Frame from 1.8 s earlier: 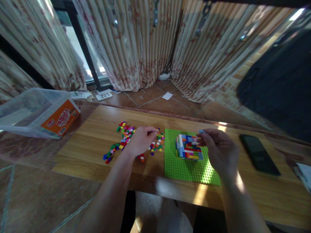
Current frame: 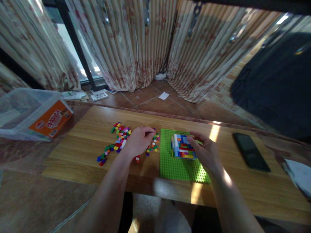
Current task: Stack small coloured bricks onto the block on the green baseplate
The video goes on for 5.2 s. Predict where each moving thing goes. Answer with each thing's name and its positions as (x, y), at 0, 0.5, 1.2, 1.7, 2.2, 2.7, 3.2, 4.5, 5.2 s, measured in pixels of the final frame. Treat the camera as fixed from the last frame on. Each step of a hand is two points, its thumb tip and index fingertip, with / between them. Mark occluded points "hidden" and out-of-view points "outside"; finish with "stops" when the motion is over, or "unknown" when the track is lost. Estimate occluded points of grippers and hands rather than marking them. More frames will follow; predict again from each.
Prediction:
small yellow brick: hidden hidden hidden hidden hidden (148, 143) (148, 140) (158, 136) (181, 140)
left hand: (153, 134)/(157, 135) (153, 134)/(157, 135) (142, 139)/(148, 141) (136, 134)/(142, 135) (133, 134)/(138, 135) (147, 142)/(150, 145) (149, 142)/(150, 143) (160, 139)/(160, 136) (171, 142)/(174, 139)
right hand: (188, 137)/(188, 133) (184, 137)/(184, 134) (188, 137)/(185, 133) (144, 151)/(140, 148) (142, 151)/(142, 149) (146, 146)/(144, 142) (147, 143)/(148, 140) (161, 140)/(157, 136) (185, 140)/(182, 141)

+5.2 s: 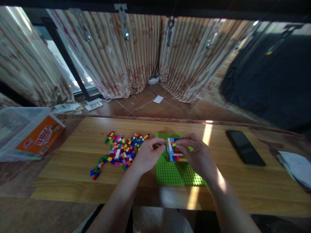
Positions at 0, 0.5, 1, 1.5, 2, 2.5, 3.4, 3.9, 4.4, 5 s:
dark blue brick: hidden hidden hidden hidden hidden hidden hidden (90, 177) (90, 177) (103, 171)
pile of loose coloured bricks: (123, 150) (123, 150) (123, 150) (123, 150) (123, 150) (127, 152) (132, 153) (124, 156) stops
left hand: (165, 148)/(168, 144) (168, 151)/(172, 147) (167, 150)/(173, 145) (169, 150)/(175, 148) (169, 154)/(174, 149) (108, 131)/(111, 128) (126, 135)/(132, 132) (80, 122)/(96, 122) (43, 135)/(56, 134) (55, 139)/(61, 137)
right hand: (178, 144)/(175, 145) (176, 144)/(173, 146) (177, 143)/(176, 143) (177, 143)/(175, 143) (177, 144)/(175, 143) (176, 144)/(176, 144) (176, 144)/(176, 144) (176, 142)/(175, 142) (93, 184)/(88, 178) (105, 172)/(102, 169)

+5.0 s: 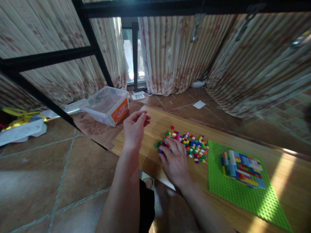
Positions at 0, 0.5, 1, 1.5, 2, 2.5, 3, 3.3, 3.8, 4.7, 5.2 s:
dark blue brick: (160, 151) (194, 146) (245, 154) (239, 160) hidden hidden hidden hidden hidden hidden hidden
small white brick: hidden hidden hidden hidden hidden hidden hidden hidden hidden (188, 140) (238, 160)
pile of loose coloured bricks: (186, 146) (211, 145) stops
left hand: (147, 114)/(148, 114) (165, 120)/(165, 118) (218, 150)/(221, 150) (230, 156)/(235, 158) (233, 156)/(234, 156) (222, 149)/(225, 149) (181, 138)/(184, 141) (180, 145)/(184, 148) (171, 151)/(176, 148) (193, 144)/(192, 145) (242, 158)/(236, 161)
right hand: (162, 153)/(159, 150) (195, 150)/(192, 146) (250, 160)/(244, 155) (245, 161)/(242, 160) unknown

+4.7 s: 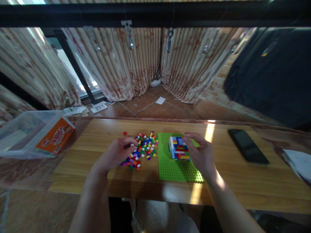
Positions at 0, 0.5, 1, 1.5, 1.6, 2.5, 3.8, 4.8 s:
small white brick: (133, 145) (168, 148) (189, 140) (184, 144) (183, 145) (180, 145) hidden hidden
left hand: (137, 148)/(139, 148) (170, 146)/(168, 149) (174, 139)/(175, 145) (171, 139)/(171, 139) (172, 140)/(172, 140) (177, 144)/(171, 139) (146, 142)/(149, 139) (145, 144)/(148, 145)
right hand: (186, 138)/(184, 138) (168, 151)/(165, 148) (192, 141)/(190, 141) (188, 144)/(187, 144) (187, 145)/(186, 144) (182, 143)/(184, 144) (191, 137)/(189, 139) (189, 137)/(188, 139)

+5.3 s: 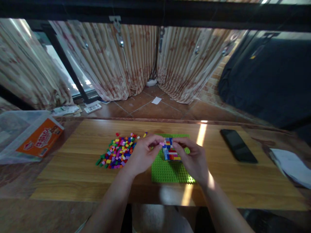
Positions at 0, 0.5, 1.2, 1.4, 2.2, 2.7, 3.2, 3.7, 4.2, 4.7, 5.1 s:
small pink brick: (161, 144) (170, 145) (162, 140) (161, 140) (163, 142) (162, 142) (163, 143) (163, 143) (164, 143) (165, 144) (168, 146)
left hand: (161, 145)/(164, 144) (171, 148)/(172, 140) (162, 143)/(164, 137) (162, 143)/(163, 138) (163, 145)/(167, 142) (163, 146)/(167, 141) (163, 146)/(167, 142) (163, 146)/(167, 141) (164, 147)/(169, 143) (166, 148)/(170, 141) (168, 148)/(171, 141)
right hand: (175, 144)/(172, 142) (173, 147)/(171, 147) (190, 142)/(189, 141) (183, 146)/(184, 145) (182, 145)/(180, 144) (182, 146)/(179, 147) (182, 145)/(179, 146) (184, 145)/(181, 143) (181, 144)/(181, 142) (176, 145)/(173, 141) (171, 147)/(166, 146)

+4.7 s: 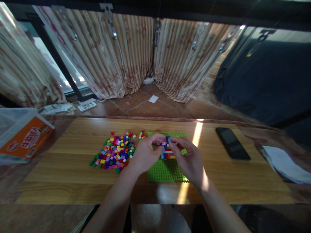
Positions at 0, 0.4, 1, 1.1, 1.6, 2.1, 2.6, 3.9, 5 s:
small pink brick: (161, 143) (163, 145) (180, 142) (179, 143) (177, 143) (177, 144) hidden hidden hidden
small blue brick: (164, 144) (162, 142) (158, 139) (158, 139) (159, 141) (161, 142) (165, 143) (166, 149) (165, 149)
left hand: (162, 147)/(166, 140) (164, 147)/(167, 140) (157, 141)/(160, 139) (158, 141)/(160, 139) (158, 142)/(161, 140) (159, 144)/(162, 141) (164, 145)/(167, 142) (158, 148)/(163, 144) (158, 150)/(162, 146)
right hand: (172, 144)/(169, 140) (167, 146)/(162, 145) (183, 143)/(180, 143) (182, 145)/(180, 145) (178, 146)/(179, 145) (177, 146)/(179, 146) (181, 141)/(179, 138) (169, 149)/(166, 150) (166, 152)/(163, 150)

